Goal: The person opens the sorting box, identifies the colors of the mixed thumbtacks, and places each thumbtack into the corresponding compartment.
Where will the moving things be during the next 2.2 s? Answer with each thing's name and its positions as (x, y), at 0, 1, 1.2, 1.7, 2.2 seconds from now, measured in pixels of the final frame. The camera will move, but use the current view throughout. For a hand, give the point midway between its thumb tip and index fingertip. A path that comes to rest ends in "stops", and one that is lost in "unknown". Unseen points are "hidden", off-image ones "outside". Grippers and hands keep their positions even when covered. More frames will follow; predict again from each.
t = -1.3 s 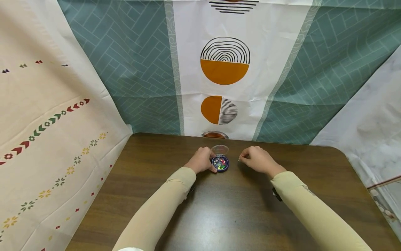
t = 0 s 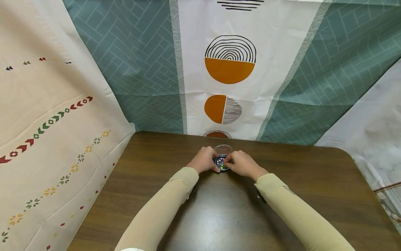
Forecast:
clear hinged lid of round thumbtack box: (223, 149) (223, 149) (223, 149) (223, 149) (223, 158)
right hand: (223, 166) (232, 142) (229, 143) (227, 145) (226, 155)

